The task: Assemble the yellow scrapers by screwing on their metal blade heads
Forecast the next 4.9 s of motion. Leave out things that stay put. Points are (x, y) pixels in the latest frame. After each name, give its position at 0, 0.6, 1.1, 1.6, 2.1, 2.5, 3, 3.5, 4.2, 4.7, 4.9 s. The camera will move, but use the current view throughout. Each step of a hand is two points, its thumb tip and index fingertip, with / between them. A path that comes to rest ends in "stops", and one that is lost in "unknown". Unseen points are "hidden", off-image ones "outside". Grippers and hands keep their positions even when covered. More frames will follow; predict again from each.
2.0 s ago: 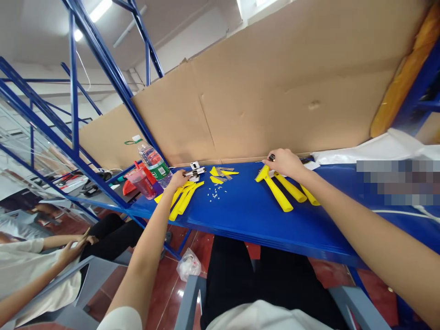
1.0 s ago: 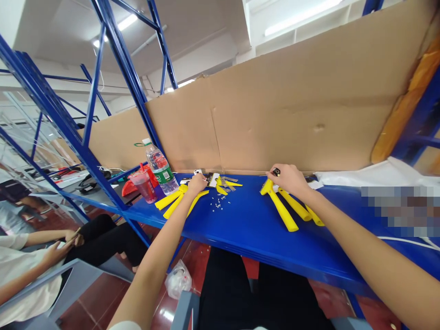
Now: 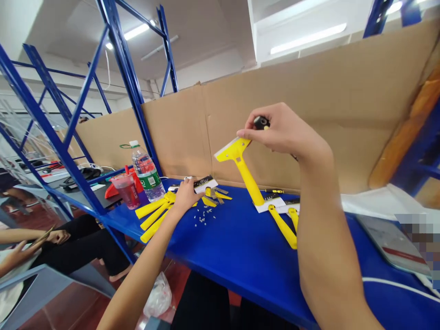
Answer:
yellow scraper with metal blade: (242, 167) (218, 160) (198, 160) (199, 170) (198, 182) (208, 204) (197, 224) (198, 208) (189, 213) (191, 219) (190, 220)
printed cardboard packaging card: (205, 184) (224, 208) (208, 205) (214, 207) (207, 198) (198, 196) (182, 197) (181, 184) (170, 203) (170, 202) (172, 199)
black and yellow screwdriver: (263, 124) (256, 117) (232, 125) (226, 132) (216, 143) (210, 161) (209, 174) (207, 165) (210, 166) (205, 176) (209, 177)
left hand: (203, 193)/(197, 183) (201, 215)/(215, 214) (196, 218)/(202, 222) (204, 222)/(205, 222) (196, 219)/(195, 219) (188, 216)/(187, 215) (172, 207)/(167, 213) (200, 212)/(190, 203) (175, 211)/(187, 212) (177, 211)/(186, 212) (177, 211)/(182, 208)
right hand: (235, 139)/(248, 138) (214, 123)/(233, 125) (194, 128)/(219, 132) (188, 139)/(212, 140) (184, 153)/(205, 154) (192, 179)/(204, 176) (203, 192)/(207, 192) (191, 184)/(203, 182) (189, 189)/(193, 184) (192, 197)/(200, 198) (195, 197)/(204, 197)

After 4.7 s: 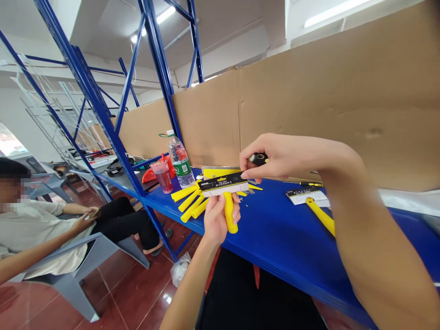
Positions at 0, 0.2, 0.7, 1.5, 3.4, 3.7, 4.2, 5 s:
yellow scraper with metal blade: (228, 204) (227, 205) (229, 208) (234, 227) (295, 212) stops
printed cardboard packaging card: (223, 183) (225, 180) (226, 177) (228, 194) (279, 193) stops
black and yellow screwdriver: (260, 159) (265, 160) (264, 158) (255, 167) (306, 166) (302, 163) (305, 160) (251, 170)
yellow scraper handle: (190, 200) (190, 200) (190, 200) (190, 200) (190, 200) (202, 185) (197, 176) (221, 198)
left hand: (226, 193)/(231, 195) (226, 192)/(226, 192) (222, 189)/(231, 205) (237, 204)/(235, 226) unknown
right hand: (246, 179)/(253, 181) (249, 180)/(257, 181) (248, 179)/(256, 178) (245, 190)/(245, 187) (284, 179)/(286, 174) (274, 175)/(276, 168) (272, 169)/(274, 162) (249, 178)/(251, 178)

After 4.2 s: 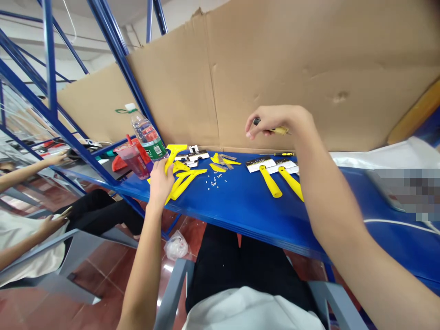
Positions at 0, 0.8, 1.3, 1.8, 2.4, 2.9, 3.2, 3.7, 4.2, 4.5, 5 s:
black and yellow screwdriver: (276, 130) (228, 146) (237, 142) (247, 137) (231, 142) (224, 154) (223, 154) (224, 153) (236, 146) (242, 143) (250, 139)
yellow scraper handle: (171, 158) (195, 177) (204, 184) (202, 183) (200, 200) (200, 204) (200, 204) (198, 203) (187, 199) (189, 199) (195, 199)
metal scraper blade: hidden (227, 159) (228, 157) (226, 134) (212, 156) (208, 167) (207, 168) (202, 172) (182, 168) (187, 168) (198, 171)
yellow plastic clamp plate: hidden hidden hidden hidden hidden (224, 164) (224, 164) (224, 164) (235, 163) (232, 164) (233, 145)
left hand: (173, 165)/(172, 160) (197, 170)/(199, 168) (207, 174)/(209, 176) (206, 174)/(207, 176) (207, 176)/(208, 182) (211, 175)/(214, 190) (212, 175)/(213, 190) (204, 174)/(207, 188) (187, 170)/(193, 185) (191, 171)/(194, 182) (202, 172)/(203, 184)
right hand: (246, 142)/(249, 136) (226, 154)/(228, 154) (228, 161)/(230, 162) (228, 139)/(228, 138) (212, 159)/(217, 158) (206, 168)/(213, 167) (203, 169)/(211, 169) (198, 168)/(210, 168) (231, 166)/(233, 162) (235, 166)/(236, 164) (232, 145)/(229, 141)

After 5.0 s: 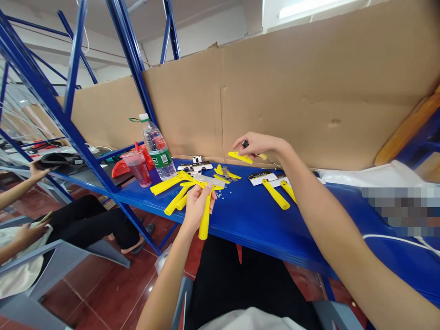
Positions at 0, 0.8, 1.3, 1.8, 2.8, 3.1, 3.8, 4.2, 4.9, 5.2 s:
black and yellow screwdriver: (257, 153) (266, 146) (249, 149) (237, 161) (241, 172) stops
yellow scraper handle: (206, 209) (215, 215) (214, 214) (212, 213) (211, 212) (212, 212) (213, 213) stops
metal scraper blade: (209, 181) (222, 186) (220, 185) (222, 186) (216, 185) (216, 184) (217, 183) (217, 182) (222, 184) (223, 183)
yellow plastic clamp plate: (240, 158) (239, 155) (224, 169) (214, 180) (210, 180) (213, 183) (215, 186) (215, 186) (220, 189) (222, 187)
left hand: (213, 182)/(212, 194) (226, 188)/(222, 198) (224, 186)/(220, 197) (220, 186)/(218, 196) (218, 185)/(215, 193) (219, 185)/(215, 193) (219, 187)/(217, 196) (220, 188)/(217, 196) (224, 191)/(224, 202) (224, 191)/(223, 198)
right hand: (239, 158)/(236, 154) (239, 156)/(238, 148) (227, 159)/(230, 156) (224, 174)/(220, 171) (222, 183)/(223, 180) (223, 186)/(223, 181) (221, 185)/(221, 183) (217, 186)/(219, 184) stops

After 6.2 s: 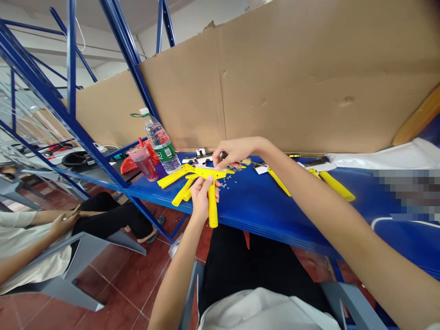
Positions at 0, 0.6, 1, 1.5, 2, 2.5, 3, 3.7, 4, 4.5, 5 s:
black and yellow screwdriver: (241, 160) (239, 160) (247, 167) (244, 178) (239, 163) (228, 160) (231, 157) stops
metal scraper blade: (210, 168) (210, 167) (201, 165) (209, 167) (213, 168) (216, 169) (221, 168) stops
yellow plastic clamp plate: (210, 172) (210, 173) (201, 169) (208, 171) (213, 172) (215, 174) (220, 173) stops
left hand: (214, 175)/(214, 184) (214, 175)/(212, 183) (206, 170)/(207, 178) (213, 173)/(213, 180) (215, 173)/(217, 181) (217, 174)/(219, 181) (223, 175)/(222, 183) stops
right hand: (217, 172)/(219, 171) (215, 171)/(219, 170) (235, 187)/(234, 179) (227, 196)/(229, 189) (221, 168)/(225, 167) (214, 170)/(216, 169) (219, 168)/(220, 167) stops

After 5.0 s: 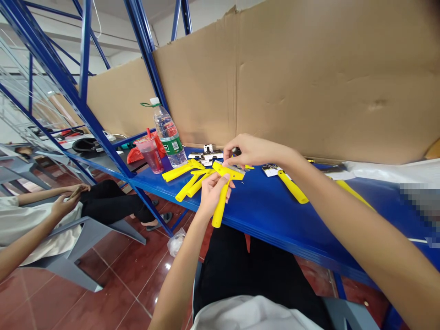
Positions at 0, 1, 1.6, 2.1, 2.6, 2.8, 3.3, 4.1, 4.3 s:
black and yellow screwdriver: (241, 155) (250, 169) (252, 171) (255, 166) (252, 173) (250, 175) (249, 171) (248, 170) (257, 173)
yellow scraper handle: (221, 197) (221, 201) (220, 203) (220, 201) (216, 195) (213, 194) (214, 194) (212, 195) (215, 199)
metal scraper blade: (230, 167) (239, 177) (241, 179) (237, 174) (220, 165) (217, 165) (219, 165) hidden hidden
yellow plastic clamp plate: (228, 172) (234, 179) (236, 181) (234, 178) (219, 170) (217, 170) (219, 170) (218, 171) (226, 173)
left hand: (231, 174)/(230, 180) (236, 178)/(235, 188) (238, 181)/(236, 191) (236, 178)/(234, 187) (223, 170)/(223, 179) (221, 170)/(221, 179) (222, 171)/(222, 180) (223, 171)/(223, 180) (230, 174)/(228, 184)
right hand: (226, 165)/(230, 167) (225, 177)/(229, 171) (226, 179)/(232, 174) (226, 166)/(232, 167) (236, 183)/(233, 180) (234, 183)/(231, 180) (233, 176)/(237, 176) (225, 175)/(226, 170) (230, 179)/(233, 176)

